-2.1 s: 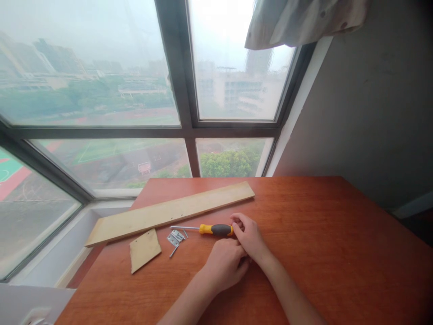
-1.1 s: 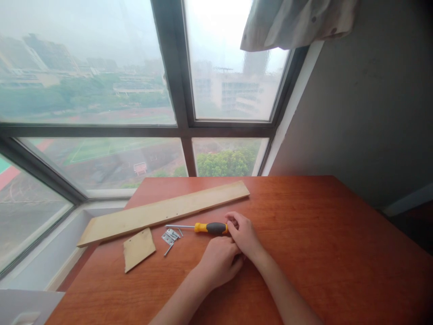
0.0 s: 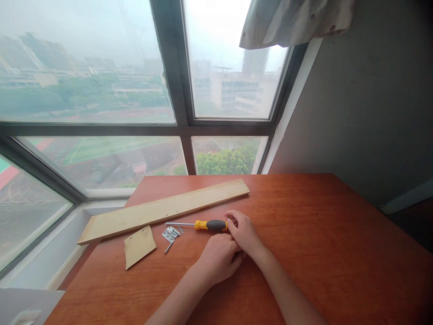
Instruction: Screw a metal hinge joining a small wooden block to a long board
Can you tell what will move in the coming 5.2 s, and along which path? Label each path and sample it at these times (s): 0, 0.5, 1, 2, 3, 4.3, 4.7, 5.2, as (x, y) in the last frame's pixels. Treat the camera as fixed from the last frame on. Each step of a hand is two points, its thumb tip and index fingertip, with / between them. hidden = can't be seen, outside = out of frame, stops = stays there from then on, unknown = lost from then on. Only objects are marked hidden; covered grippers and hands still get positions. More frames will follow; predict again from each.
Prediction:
yellow and black screwdriver: (200, 225) (200, 225) (200, 225) (198, 222) (224, 209) (230, 204) stops
long wooden board: (168, 208) (168, 208) (168, 208) (168, 208) (168, 208) (168, 208) (168, 208) (179, 204)
left hand: (240, 257)/(241, 257) (240, 256)/(241, 258) (240, 256)/(241, 257) (224, 233)/(224, 235) (205, 214)/(211, 206) (202, 239)/(207, 230) (155, 211)/(152, 201) (161, 206)/(163, 198)
right hand: (229, 220)/(223, 217) (229, 220)/(223, 218) (229, 220)/(223, 217) (229, 219)/(224, 217) (228, 214)/(227, 220) (233, 208)/(234, 217) stops

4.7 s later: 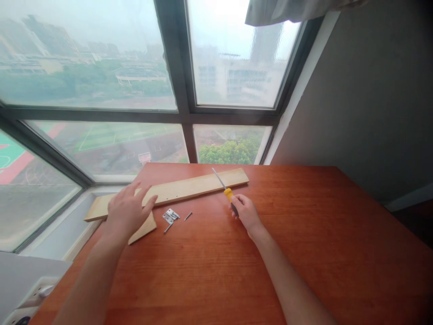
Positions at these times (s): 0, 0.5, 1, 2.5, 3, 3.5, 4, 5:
long wooden board: (170, 191) (178, 190) (219, 193) (226, 194) stops
small wooden block: (144, 228) (144, 228) (144, 228) (151, 221) (193, 224) (206, 227) (196, 226) (192, 220)
metal hinge: (170, 216) (170, 216) hidden (172, 214) (208, 213) (221, 216) stops
silver screw: (168, 228) (168, 228) (168, 228) (168, 228) (168, 228) (168, 228) (168, 228) (213, 225)
left hand: (154, 195)/(152, 186) (161, 192)/(163, 184) (199, 192)/(201, 184) (180, 228)/(184, 214) (220, 243)/(222, 219) (232, 248)/(236, 222) (208, 228)/(209, 212) (214, 234)/(219, 234)

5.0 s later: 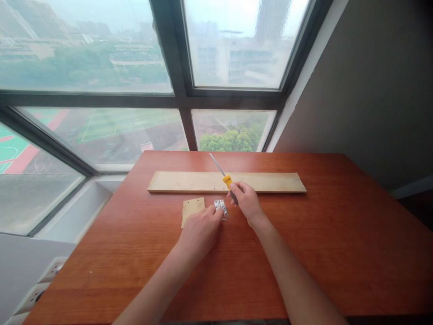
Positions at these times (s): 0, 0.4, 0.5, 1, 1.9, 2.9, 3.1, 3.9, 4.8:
yellow and black screwdriver: (227, 180) (226, 180) (227, 180) (226, 180) (227, 180) (227, 180) (227, 181) (235, 181) (236, 182)
metal hinge: (220, 207) (220, 207) (220, 207) (220, 207) (220, 207) (220, 203) (220, 203) (220, 190) (222, 192)
silver screw: (225, 217) (230, 211) (233, 212) (240, 219) (241, 229) stops
silver screw: hidden hidden (231, 211) (238, 216) (240, 221) stops
left hand: (214, 220)/(218, 221) (221, 221)/(226, 214) (222, 222)/(228, 214) (218, 219)/(220, 218) (205, 214)/(209, 204) (214, 211)/(219, 207) (215, 209)/(221, 205) (220, 192)/(216, 193) (216, 197)/(220, 190)

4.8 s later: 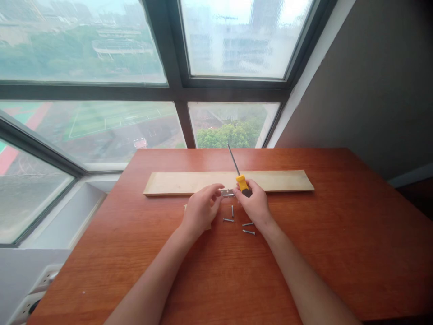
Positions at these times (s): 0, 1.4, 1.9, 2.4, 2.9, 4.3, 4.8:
silver screw: (229, 220) (229, 220) (229, 220) (229, 220) (229, 220) (209, 188) (214, 185)
left hand: (219, 198)/(223, 191) (217, 193)/(218, 194) (218, 194)/(218, 189) (216, 194)/(218, 191) (218, 193)/(218, 191) (210, 188)/(212, 188) (215, 185)/(218, 186)

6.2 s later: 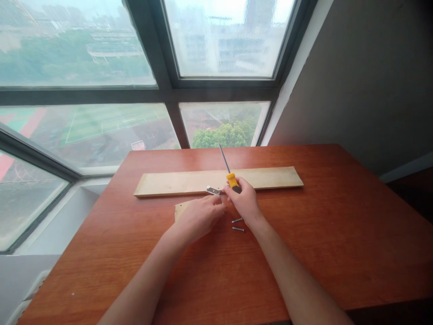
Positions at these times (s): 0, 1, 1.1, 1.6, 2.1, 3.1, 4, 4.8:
yellow and black screwdriver: (231, 179) (232, 178) (232, 178) (231, 179) (225, 186) (226, 184) (228, 181) (236, 179)
left hand: (218, 212)/(227, 212) (221, 212)/(224, 215) (219, 210)/(223, 214) (210, 210)/(214, 215) (206, 201)/(213, 202) (216, 188)/(220, 186) (218, 187)/(224, 187) (208, 197)/(206, 176)
right hand: (226, 186)/(227, 185) (226, 186)/(227, 184) (226, 186)/(227, 184) (226, 187)/(228, 187) (220, 198)/(223, 197) (220, 192)/(223, 193) (223, 188)/(225, 189) (230, 187)/(232, 187)

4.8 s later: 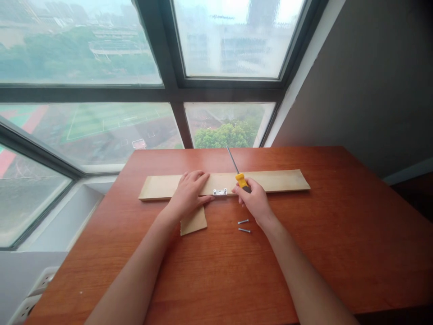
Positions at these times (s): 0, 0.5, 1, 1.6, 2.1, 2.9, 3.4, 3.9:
yellow and black screwdriver: (241, 180) (242, 178) (242, 179) (243, 177) (241, 178) (242, 177) (244, 171) hidden
left hand: (213, 197)/(211, 176) (215, 203)/(213, 181) (214, 201)/(212, 182) (203, 208)/(203, 179) (211, 203)/(208, 181) stops
right hand: (235, 187)/(237, 187) (237, 186)/(238, 184) (237, 185)/(238, 183) (238, 185)/(239, 182) (238, 186)/(239, 182) (237, 186)/(238, 182) (254, 184)/(248, 172) unknown

